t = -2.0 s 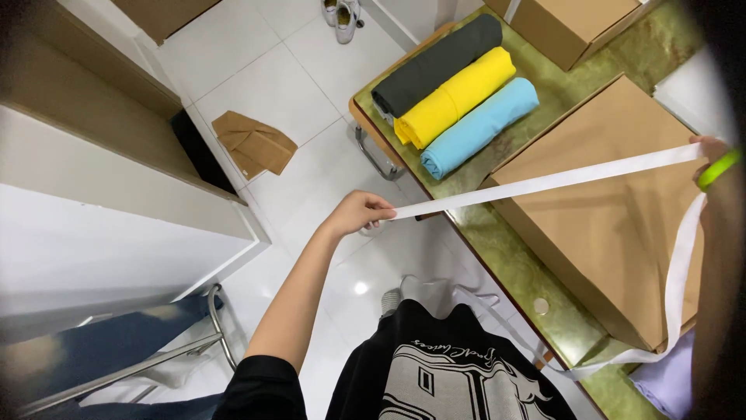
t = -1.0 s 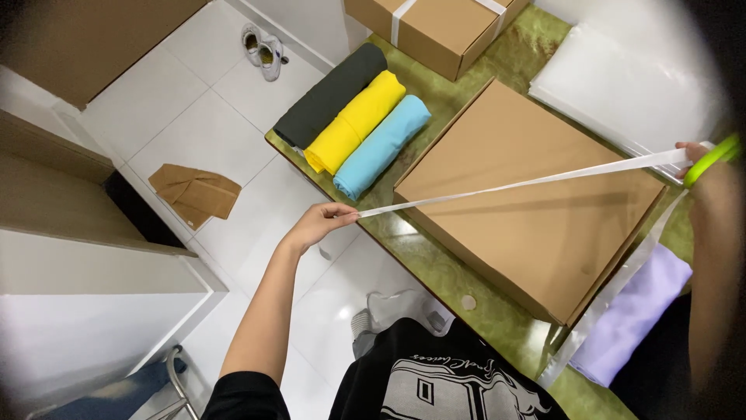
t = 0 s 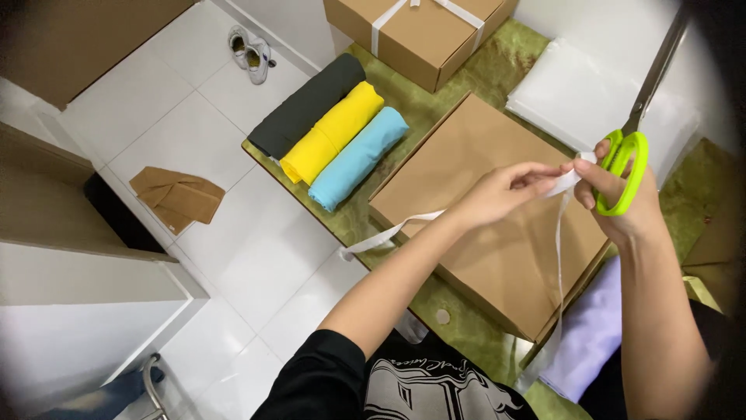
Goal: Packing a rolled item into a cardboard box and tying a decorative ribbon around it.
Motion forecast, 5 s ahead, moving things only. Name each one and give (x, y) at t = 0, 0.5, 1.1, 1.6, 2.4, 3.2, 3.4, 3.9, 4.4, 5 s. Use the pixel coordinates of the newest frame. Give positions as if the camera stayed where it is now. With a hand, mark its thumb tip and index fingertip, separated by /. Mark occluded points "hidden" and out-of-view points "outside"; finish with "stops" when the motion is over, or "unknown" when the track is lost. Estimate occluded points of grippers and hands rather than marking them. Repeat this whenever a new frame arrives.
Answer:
green-handled scissors: (631, 128) (588, 146) (548, 197) (496, 281) (477, 245) (491, 239) (490, 242) (490, 247) (494, 247) (500, 248)
long white ribbon: (571, 177) (542, 189) (493, 181) (456, 173) (459, 208) (468, 204) (462, 197) (456, 203) (460, 203) (464, 206)
left hand: (546, 181)/(554, 173) (523, 202)/(524, 188) (480, 187)/(480, 183) (445, 174)/(443, 168) (457, 208)/(447, 166) (461, 207)/(464, 203) (456, 198)/(453, 202) (454, 201)/(445, 214) (459, 203)/(447, 216) (464, 210)/(446, 221)
right hand: (575, 162)/(596, 155) (542, 180)/(560, 173) (535, 217)/(539, 234) (513, 302)/(473, 303) (511, 258)/(455, 273) (541, 255)/(465, 271) (533, 258)/(465, 273) (542, 268)/(494, 300) (532, 263)/(508, 302) (557, 260)/(513, 304)

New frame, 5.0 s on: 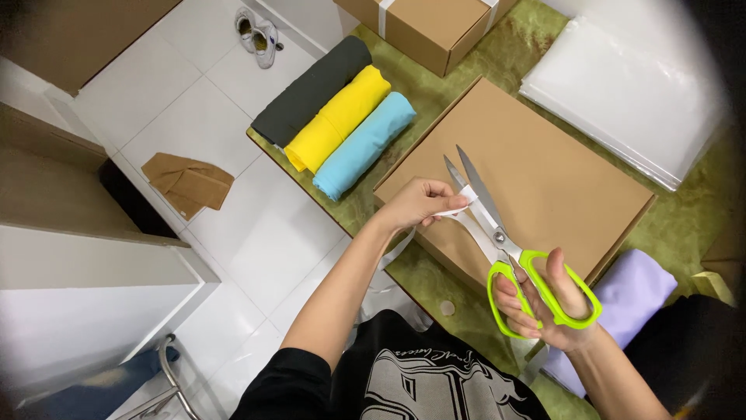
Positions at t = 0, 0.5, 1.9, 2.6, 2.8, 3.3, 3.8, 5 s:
green-handled scissors: (501, 240) (493, 237) (505, 242) (505, 262) (507, 265) (500, 265) (497, 268) (494, 294)
long white ribbon: (466, 196) (471, 212) (473, 195) (474, 202) (474, 204) (470, 204) (471, 208) (456, 196)
left hand: (467, 200)/(448, 211) (474, 216)/(466, 223) (467, 200)/(460, 203) (468, 198)/(466, 203) (469, 200)/(465, 205) (468, 205)/(462, 211) (467, 213)/(461, 215) (449, 191)/(450, 194)
right hand: (561, 254)/(513, 298) (560, 242)/(480, 283) (578, 277)/(476, 292) (559, 316)/(510, 329) (558, 314)/(515, 334) (542, 307)/(508, 331) (527, 293)/(506, 332) (514, 323)/(509, 356)

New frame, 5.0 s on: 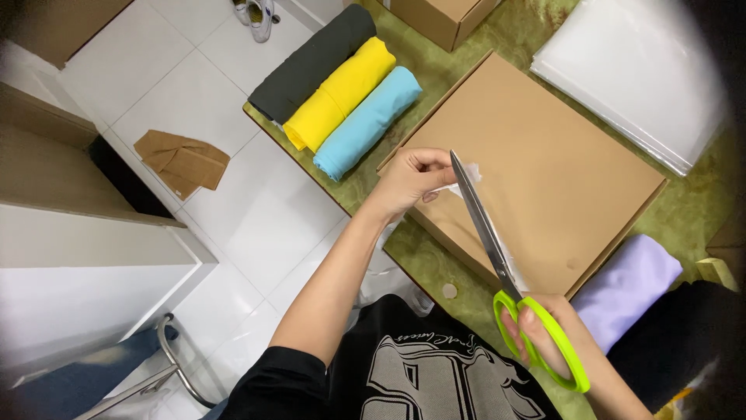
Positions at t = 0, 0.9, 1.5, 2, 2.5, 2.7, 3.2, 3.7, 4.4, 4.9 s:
green-handled scissors: (507, 280) (727, 200) (703, 204) (694, 210) stops
long white ribbon: (470, 177) (530, 254) (564, 226) (542, 244) (533, 349) (468, 377) outside outside (585, 379) (408, 347)
short white ribbon piece: hidden (441, 235) (433, 240) (423, 225) (425, 251) (487, 321) (575, 350) outside outside outside
left hand: (462, 172)/(463, 176) (543, 182)/(541, 189) (551, 148)/(546, 162) (520, 128)/(520, 141) (583, 293)/(582, 288) outside outside outside (538, 261)/(523, 267) (363, 287)/(376, 273)
right hand: (528, 311)/(519, 343) (706, 193)/(695, 223) (674, 222)/(694, 230) (546, 251)/(549, 234) (528, 414)/(566, 387) (471, 411)/(537, 386) outside outside outside (439, 377)/(435, 373)

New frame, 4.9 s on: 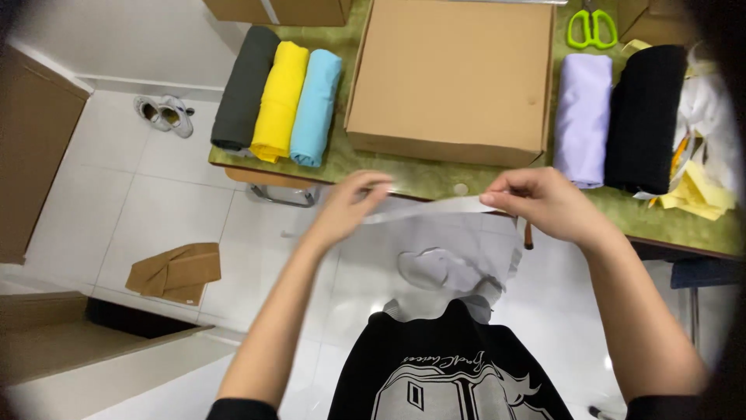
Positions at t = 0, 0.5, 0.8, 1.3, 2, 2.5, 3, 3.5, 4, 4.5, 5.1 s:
flat brown cardboard box: (452, 76) (452, 76) (452, 76) (452, 76) (452, 76) (452, 76) (452, 76) (452, 76) (452, 76) (453, 91) (455, 86)
long white ribbon: (449, 207) (395, 195) (411, 203) (408, 196) (417, 207) (400, 211) (430, 186) (474, 159) (457, 93) (453, 97) (456, 88)
left hand: (387, 189)/(391, 181) (324, 190)/(319, 211) (340, 199)/(351, 191) (381, 200)/(363, 212) (402, 213)/(401, 212) (374, 207)/(402, 201) (348, 187)/(347, 196) (342, 159)/(334, 168) (347, 79)/(339, 86) (352, 80)/(356, 87) (350, 72)/(354, 83)
right hand: (486, 208)/(481, 210) (461, 190)/(484, 212) (434, 193)/(443, 204) (435, 186)/(446, 198) (423, 190)/(433, 204) (395, 193)/(413, 204) (505, 183)/(531, 205) (630, 154)/(634, 160) (572, 103)/(571, 112) (550, 108)/(544, 120) (550, 109)/(544, 115)

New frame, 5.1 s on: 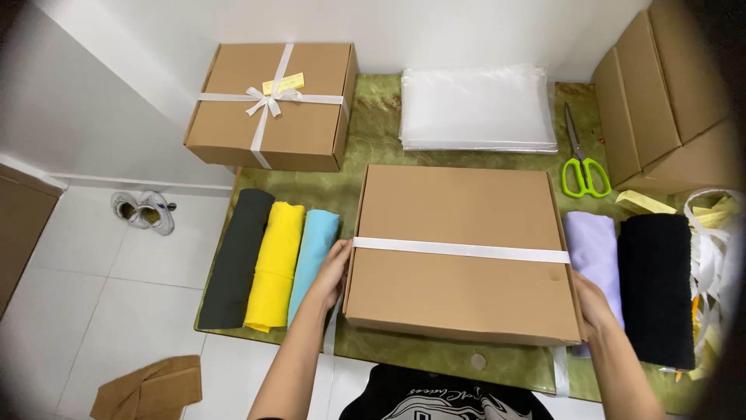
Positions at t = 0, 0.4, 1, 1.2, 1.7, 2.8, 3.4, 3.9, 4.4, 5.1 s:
flat brown cardboard box: (462, 251) (498, 244) (493, 168) stops
long white ribbon: (462, 250) (479, 205) (358, 261) (368, 264) (465, 244) (464, 229) (465, 254) (468, 259) (450, 251) (463, 251)
left hand: (351, 239)/(356, 249) (346, 240)/(357, 232) (351, 186)/(356, 196) (364, 199)/(368, 198) (475, 243)/(475, 235) (491, 262)/(494, 260) (440, 268)/(451, 258) (453, 149)/(502, 140) unknown
right hand: (559, 268)/(552, 268) (597, 262)/(593, 249) (605, 211)/(592, 217) (577, 225)/(569, 226) (509, 241)/(502, 236) (471, 231)/(473, 231) (474, 254)/(476, 269) (473, 255)/(475, 268) (473, 262)/(468, 270) (480, 260)/(485, 274)

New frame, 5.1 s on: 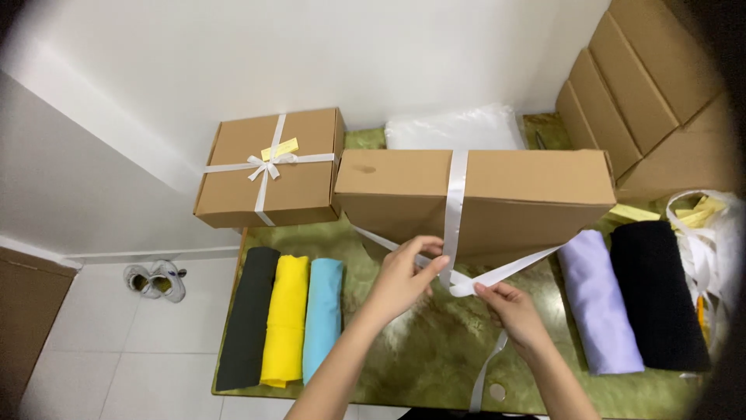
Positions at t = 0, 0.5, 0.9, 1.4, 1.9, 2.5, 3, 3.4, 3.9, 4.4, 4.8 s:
flat brown cardboard box: (472, 201) (472, 201) (472, 201) (471, 207) (475, 203) (481, 211) (481, 207) (476, 262) (450, 329) (439, 357) (438, 311)
long white ribbon: (456, 281) (448, 287) (467, 283) (451, 261) (448, 238) (451, 250) (451, 251) (431, 282) (412, 335) (462, 284) (418, 316)
left hand: (442, 256)/(441, 248) (448, 250)/(430, 251) (452, 224)/(440, 220) (460, 187)/(445, 189) (456, 178)/(446, 170) (477, 231)/(469, 165) (462, 230)/(449, 151) (414, 289)/(411, 186) (363, 397)/(361, 275) outside/(408, 350) (434, 380)/(437, 351)
right hand: (476, 288)/(483, 301) (469, 290)/(471, 303) (475, 286)/(469, 299) (446, 296)/(438, 299) (440, 270)/(437, 269) (444, 268)/(447, 272) (463, 284)/(460, 292) (477, 301)/(483, 274) (558, 264)/(544, 251) (530, 184)/(504, 184) (489, 259)/(466, 258)

